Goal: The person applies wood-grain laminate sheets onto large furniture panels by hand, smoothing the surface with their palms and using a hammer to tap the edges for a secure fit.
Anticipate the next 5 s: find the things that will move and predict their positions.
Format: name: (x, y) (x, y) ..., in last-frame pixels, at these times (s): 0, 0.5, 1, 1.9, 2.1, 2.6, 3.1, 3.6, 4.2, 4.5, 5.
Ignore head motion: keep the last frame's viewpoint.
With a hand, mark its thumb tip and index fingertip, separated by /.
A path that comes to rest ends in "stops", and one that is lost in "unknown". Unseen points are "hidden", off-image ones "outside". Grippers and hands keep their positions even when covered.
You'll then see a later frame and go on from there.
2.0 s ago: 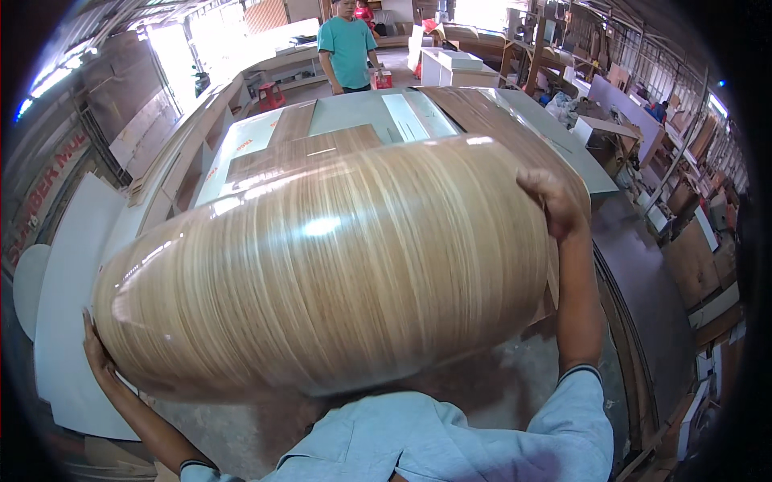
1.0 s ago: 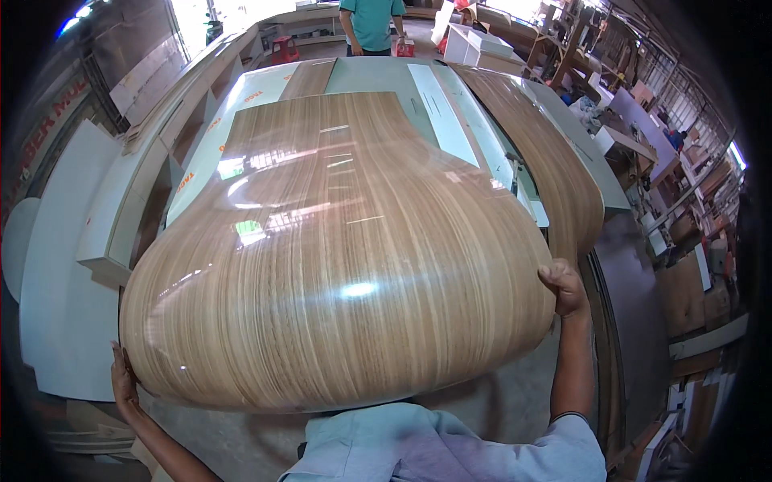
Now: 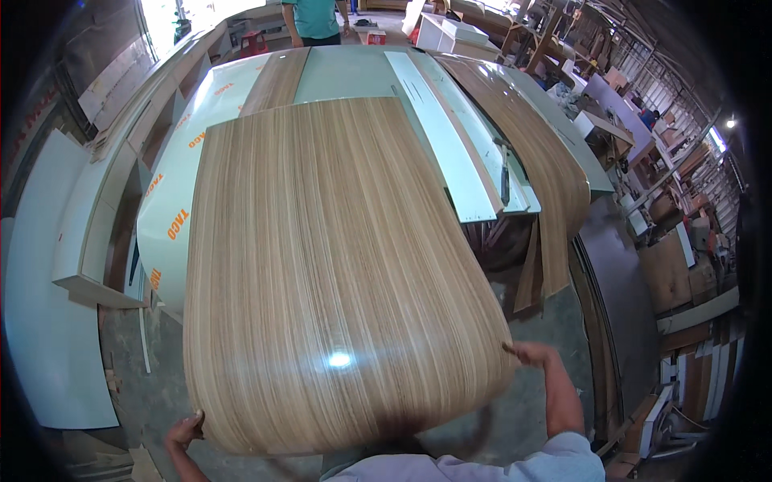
wide wood-grain laminate sheet: (335, 283) (350, 286) (372, 272) (361, 250) (370, 232) (361, 221) (358, 214) (356, 210) (364, 209) (363, 203) (369, 197)
left hand: (196, 408)/(205, 421) (205, 374)/(215, 383) (219, 352)/(222, 359) (222, 323)/(218, 339) (224, 321)/(218, 339) (217, 304)/(214, 322) (215, 286)/(212, 307) (212, 280)/(210, 300) (219, 264)/(217, 285) (221, 247)/(216, 269) (225, 215)/(220, 237)
right hand: (503, 346)/(501, 352) (507, 334)/(503, 342) (520, 352)/(514, 360) (473, 199)/(478, 191) (442, 167)/(449, 154) (435, 158)/(442, 147) (432, 150)/(439, 141) (430, 146)/(437, 138) (433, 147)/(440, 138) (441, 176)/(447, 166) (445, 190)/(453, 178)

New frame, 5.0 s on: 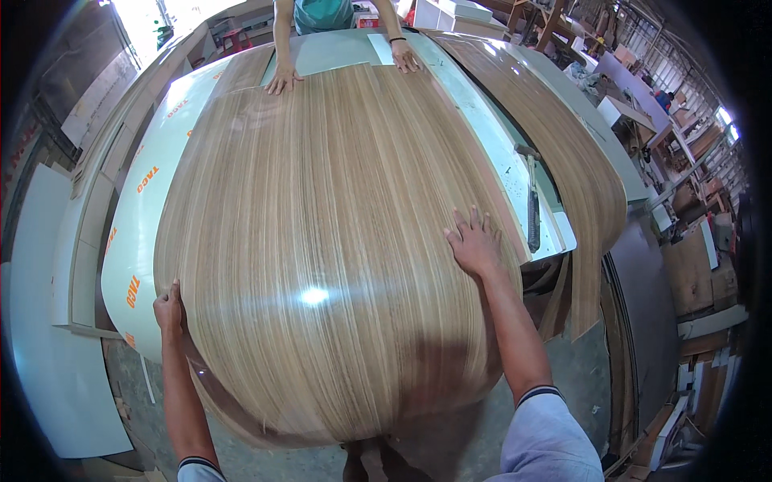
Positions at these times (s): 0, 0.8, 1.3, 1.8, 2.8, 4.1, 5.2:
wide wood-grain laminate sheet: (338, 247) (322, 226) (317, 232) (323, 218) (326, 207) (329, 200) (324, 193)
left hand: (172, 278)/(172, 303) (205, 362)/(204, 367) (208, 380)/(213, 388) (189, 316)/(185, 334) (226, 374)/(234, 376) (182, 275)/(165, 289) (304, 428)/(310, 424)

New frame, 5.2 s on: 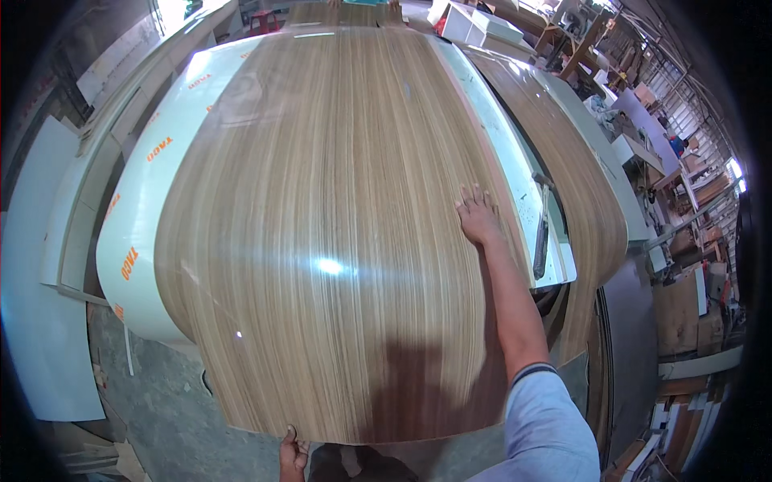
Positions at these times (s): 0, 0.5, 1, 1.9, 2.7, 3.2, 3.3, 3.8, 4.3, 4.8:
wide wood-grain laminate sheet: (344, 193) (350, 159) (355, 108) (358, 61) (353, 55) (334, 32) (348, 29) (333, 29) (285, 70) (259, 163)
narrow wood-grain laminate strip: hidden hidden hidden (426, 84) (416, 75) (403, 41) (420, 36) (471, 16) (542, 69) (565, 137)
left hand: (289, 422)/(295, 418) (261, 360)/(263, 352) (257, 250)/(254, 251) (299, 130)/(291, 135) (304, 96)/(293, 105) (295, 68)/(293, 72) (298, 62)/(296, 66) (238, 71)/(238, 71) (183, 187)/(185, 190) (203, 376)/(197, 364)
right hand: (460, 201)/(467, 183) (459, 227)/(458, 200) (499, 290)/(483, 236) (463, 153)/(455, 140) (446, 110)/(441, 107) (458, 78)/(455, 79) (471, 65)/(470, 66) (570, 48)/(568, 49) (655, 194)/(653, 195) (650, 307)/(648, 307)

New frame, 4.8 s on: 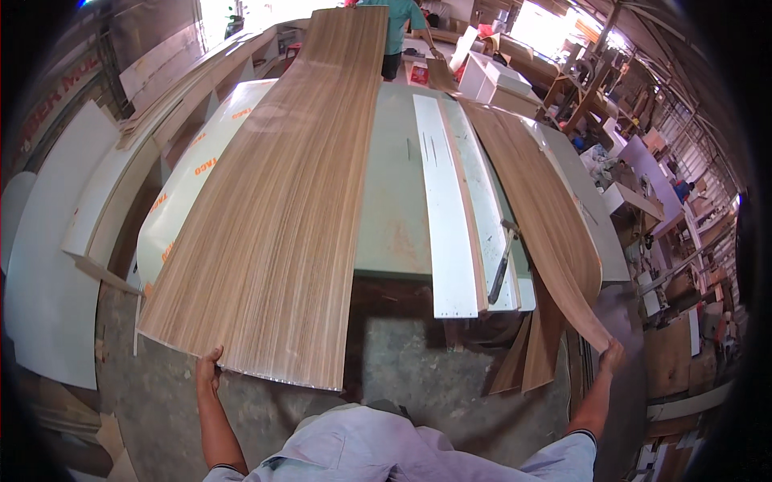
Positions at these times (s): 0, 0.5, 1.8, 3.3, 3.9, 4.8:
wide wood-grain laminate sheet: (289, 193) (293, 246) (268, 232) (221, 312) (252, 336) (299, 308)
narrow wood-grain laminate strip: (527, 187) (541, 208) stops
left hand: (220, 344)/(215, 337) (257, 421)/(252, 418) (185, 258)/(180, 267) (102, 290)/(119, 300) (144, 357)/(163, 346) (201, 367)/(215, 369)
right hand: (613, 336)/(612, 337) (553, 431)/(558, 431) (348, 290)/(343, 296) (433, 306)/(435, 308) (452, 393)/(445, 382) (406, 385)/(405, 392)

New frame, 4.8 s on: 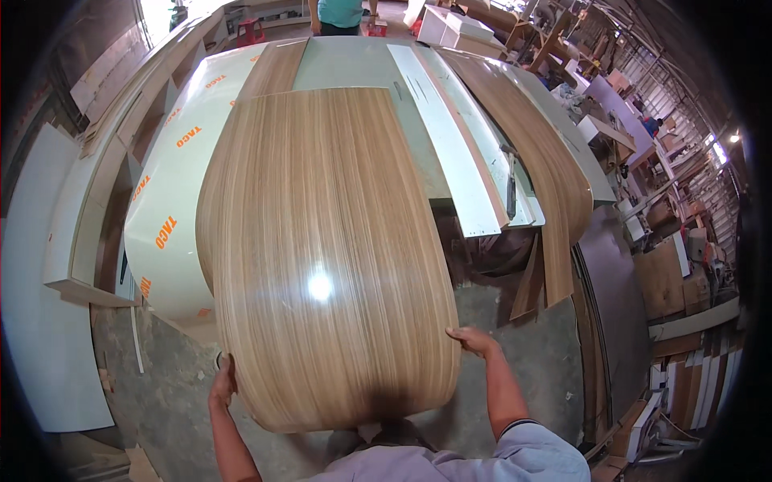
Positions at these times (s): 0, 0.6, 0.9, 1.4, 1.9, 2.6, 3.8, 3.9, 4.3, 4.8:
wide wood-grain laminate sheet: (328, 259) (382, 273) (402, 268) (408, 258) (394, 239) (385, 208) (389, 196) (389, 196) (390, 194) (396, 179)
left hand: (230, 354)/(244, 354) (254, 362)/(257, 361) (274, 339)/(279, 343) (306, 336)/(302, 346) (303, 342)/(300, 354) (299, 298)/(300, 311) (296, 273)/(295, 289) (296, 272)/(296, 288) (295, 244)/(292, 263) (294, 181)/(283, 201)
right hand: (453, 315)/(450, 325) (499, 270)/(497, 270) (505, 292)/(502, 292) (500, 273)/(510, 274) (441, 154)/(448, 142) (434, 136)/(442, 125) (430, 127)/(436, 116) (429, 127)/(435, 116) (434, 128)/(441, 119) (438, 186)/(441, 170)

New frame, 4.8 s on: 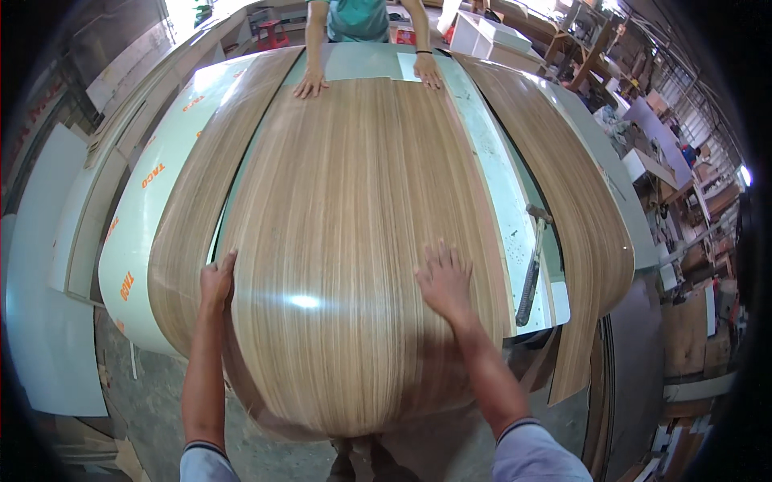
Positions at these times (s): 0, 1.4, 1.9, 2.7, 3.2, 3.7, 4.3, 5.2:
wide wood-grain laminate sheet: (362, 253) hidden hidden (338, 213) (338, 205) (343, 204) (360, 210) (350, 202)
medium-width wood-grain laminate strip: (203, 169) (202, 178) (187, 173) stops
left hand: (234, 250)/(227, 269) (243, 171)/(235, 155) (228, 159)/(219, 151) (253, 371)/(261, 387) (240, 322)/(242, 349) (239, 277)/(233, 301) (246, 237)/(237, 260) (276, 379)/(272, 377)

